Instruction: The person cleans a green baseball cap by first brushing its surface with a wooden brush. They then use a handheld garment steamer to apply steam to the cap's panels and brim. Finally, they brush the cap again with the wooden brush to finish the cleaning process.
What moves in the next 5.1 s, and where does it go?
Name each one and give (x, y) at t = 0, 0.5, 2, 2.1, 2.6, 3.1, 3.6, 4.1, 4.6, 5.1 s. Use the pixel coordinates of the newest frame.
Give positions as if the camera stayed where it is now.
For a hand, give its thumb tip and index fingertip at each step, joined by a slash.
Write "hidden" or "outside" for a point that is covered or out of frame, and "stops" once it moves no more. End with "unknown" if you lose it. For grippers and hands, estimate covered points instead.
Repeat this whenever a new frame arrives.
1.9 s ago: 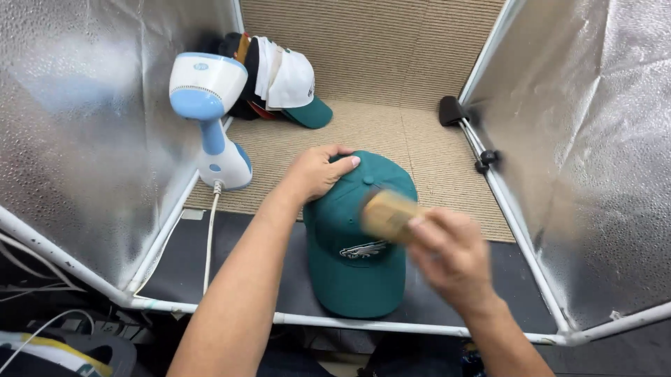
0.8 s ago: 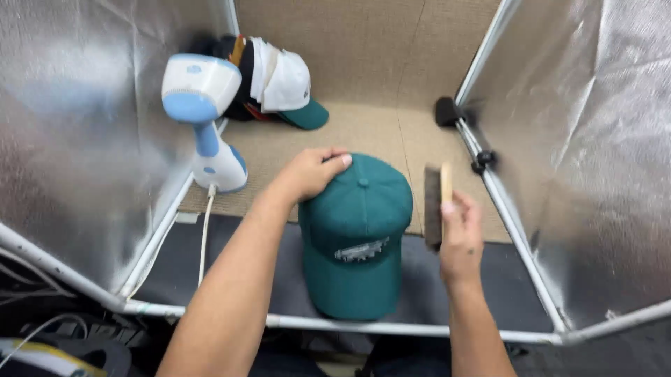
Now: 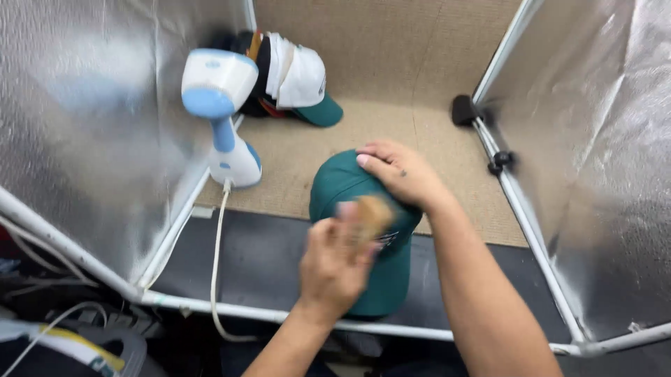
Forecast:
wooden brush: (367, 221) (308, 203) (339, 275) (292, 246) (329, 278) (370, 293) (420, 305) (351, 265) (304, 188) (301, 199)
left hand: (373, 244)/(348, 208) (317, 218)/(290, 191) (335, 299)/(340, 269) (288, 266)/(286, 239) (331, 301)/(321, 284) (368, 305)/(375, 290) (415, 311)/(428, 297) (341, 275)/(366, 268) (308, 203)/(287, 178) (305, 206)/(294, 197)

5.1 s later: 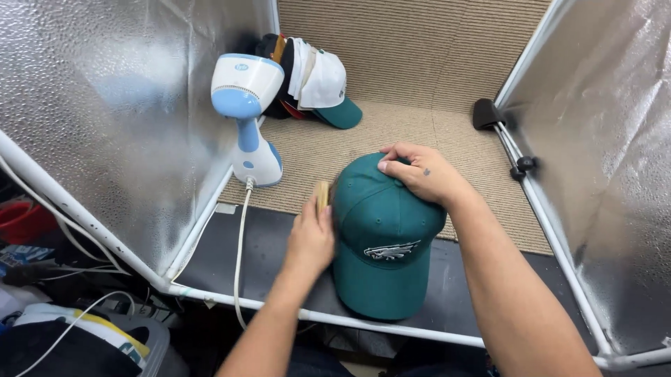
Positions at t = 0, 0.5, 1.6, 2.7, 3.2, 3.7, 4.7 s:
wooden brush: (323, 199) (322, 179) (328, 175) (318, 160) (386, 179) (432, 161) (454, 222)
left hand: (327, 206)/(316, 197) (326, 187)/(315, 175) (331, 170)/(319, 174) (319, 165)/(307, 167) (376, 204)/(363, 194) (373, 211)/(367, 202) (370, 156)/(372, 154)
right hand: (382, 166)/(382, 167) (394, 211)/(403, 209) (400, 210)/(404, 214) (398, 207)/(404, 211) (394, 202)/(392, 173) (424, 157)/(425, 166) (456, 213)/(455, 193)

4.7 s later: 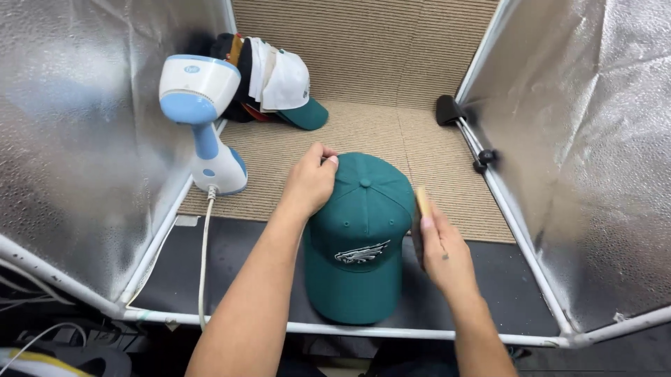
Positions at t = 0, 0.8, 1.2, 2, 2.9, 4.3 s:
wooden brush: (421, 220) (421, 200) (390, 210) (354, 283) (377, 230) (429, 156)
left hand: (334, 159)/(337, 157) (334, 160)/(335, 157) (332, 159)/(333, 160) (333, 161)/(343, 153) (333, 158)/(338, 151) (335, 144)/(330, 136)
right hand: (422, 211)/(421, 191) (432, 197)/(440, 173) (400, 244)/(410, 211) (372, 292)/(352, 276) (372, 259)/(388, 225) (427, 160)/(450, 142)

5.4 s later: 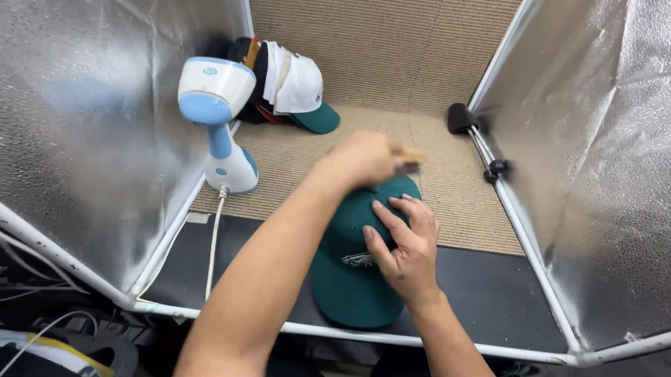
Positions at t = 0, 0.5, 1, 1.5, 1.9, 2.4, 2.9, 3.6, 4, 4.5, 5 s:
wooden brush: (407, 159) (361, 165) (325, 198) (327, 219) (321, 264) (397, 249) (464, 210) (464, 198) stops
white and blue handheld steamer: (219, 129) (219, 129) (219, 129) (219, 129) (219, 129) (219, 129) (219, 129) (219, 123) (247, 119) (279, 115) (287, 111)
green baseball cap with eagle logo: (363, 247) (361, 244) (364, 242) (367, 238) (363, 238) (365, 231) (365, 231) (368, 212) (366, 204) (364, 210) (363, 217)
left hand: (402, 162)/(401, 157) (356, 185)/(358, 162) (322, 218)/(310, 187) (328, 250)/(312, 225) (314, 291)/(316, 266) (369, 290)/(354, 231) (314, 221)/(298, 199) (234, 127)/(194, 117) (262, 114)/(235, 88) (313, 127)/(325, 119) (332, 130)/(327, 118)
right hand: (366, 228)/(376, 205) (372, 224)/(378, 202) (385, 203)/(387, 201) (371, 167)/(373, 176) (372, 168)/(372, 174) (421, 256)/(413, 229) (472, 207)/(484, 219) (410, 193)/(409, 174) (408, 196)/(407, 169) (384, 207)/(386, 183) (388, 206)/(388, 185)

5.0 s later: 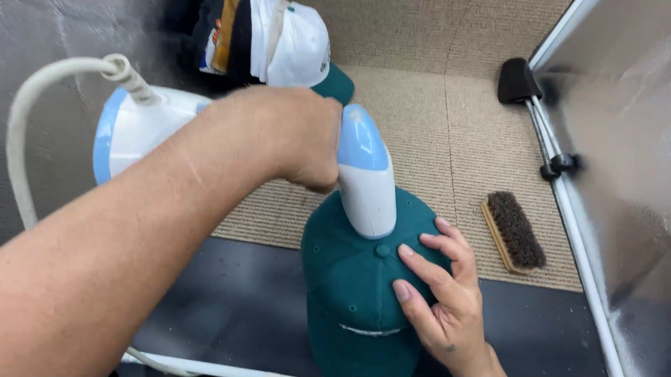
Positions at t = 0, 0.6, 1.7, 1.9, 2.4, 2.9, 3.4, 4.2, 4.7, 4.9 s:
white and blue handheld steamer: (257, 147) (346, 120) (333, 126) (308, 127) (336, 125) (233, 140) (229, 175) (219, 304) (211, 303) (196, 263)
left hand: (322, 177)/(319, 147) (392, 169)/(392, 142) (380, 168)/(376, 146) (353, 171)/(353, 130) (391, 180)/(389, 144) (293, 180)/(292, 143) (285, 189)/(291, 168) (255, 295)/(248, 285) (240, 303)/(244, 266) (230, 251)/(220, 215)
right hand: (402, 284)/(404, 251) (399, 281)/(403, 248) (399, 276)/(402, 247) (396, 277)/(401, 247) (402, 273)/(405, 243) (402, 273)/(404, 243) (400, 261)/(398, 250) (400, 259)/(395, 227) stops

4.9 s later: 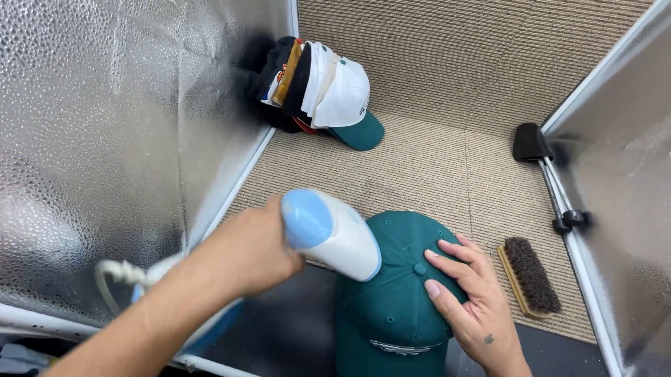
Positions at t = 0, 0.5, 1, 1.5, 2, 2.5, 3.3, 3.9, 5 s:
white and blue handheld steamer: (257, 262) (298, 189) (369, 173) (367, 168) (294, 172) (288, 204) (253, 321) (258, 275) (282, 224)
left hand: (290, 254)/(280, 223) (355, 206)/(349, 190) (415, 208)/(410, 179) (419, 211)/(413, 171) (349, 202)/(343, 178) (319, 219)/(303, 209) (290, 315)/(286, 298) (289, 267)/(273, 234) (304, 234)/(305, 225)
right hand: (432, 284)/(427, 254) (429, 284)/(449, 238) (426, 291)/(453, 231) (427, 292)/(459, 234) (428, 286)/(460, 233) (430, 285)/(461, 233) (428, 281)/(458, 232) stops

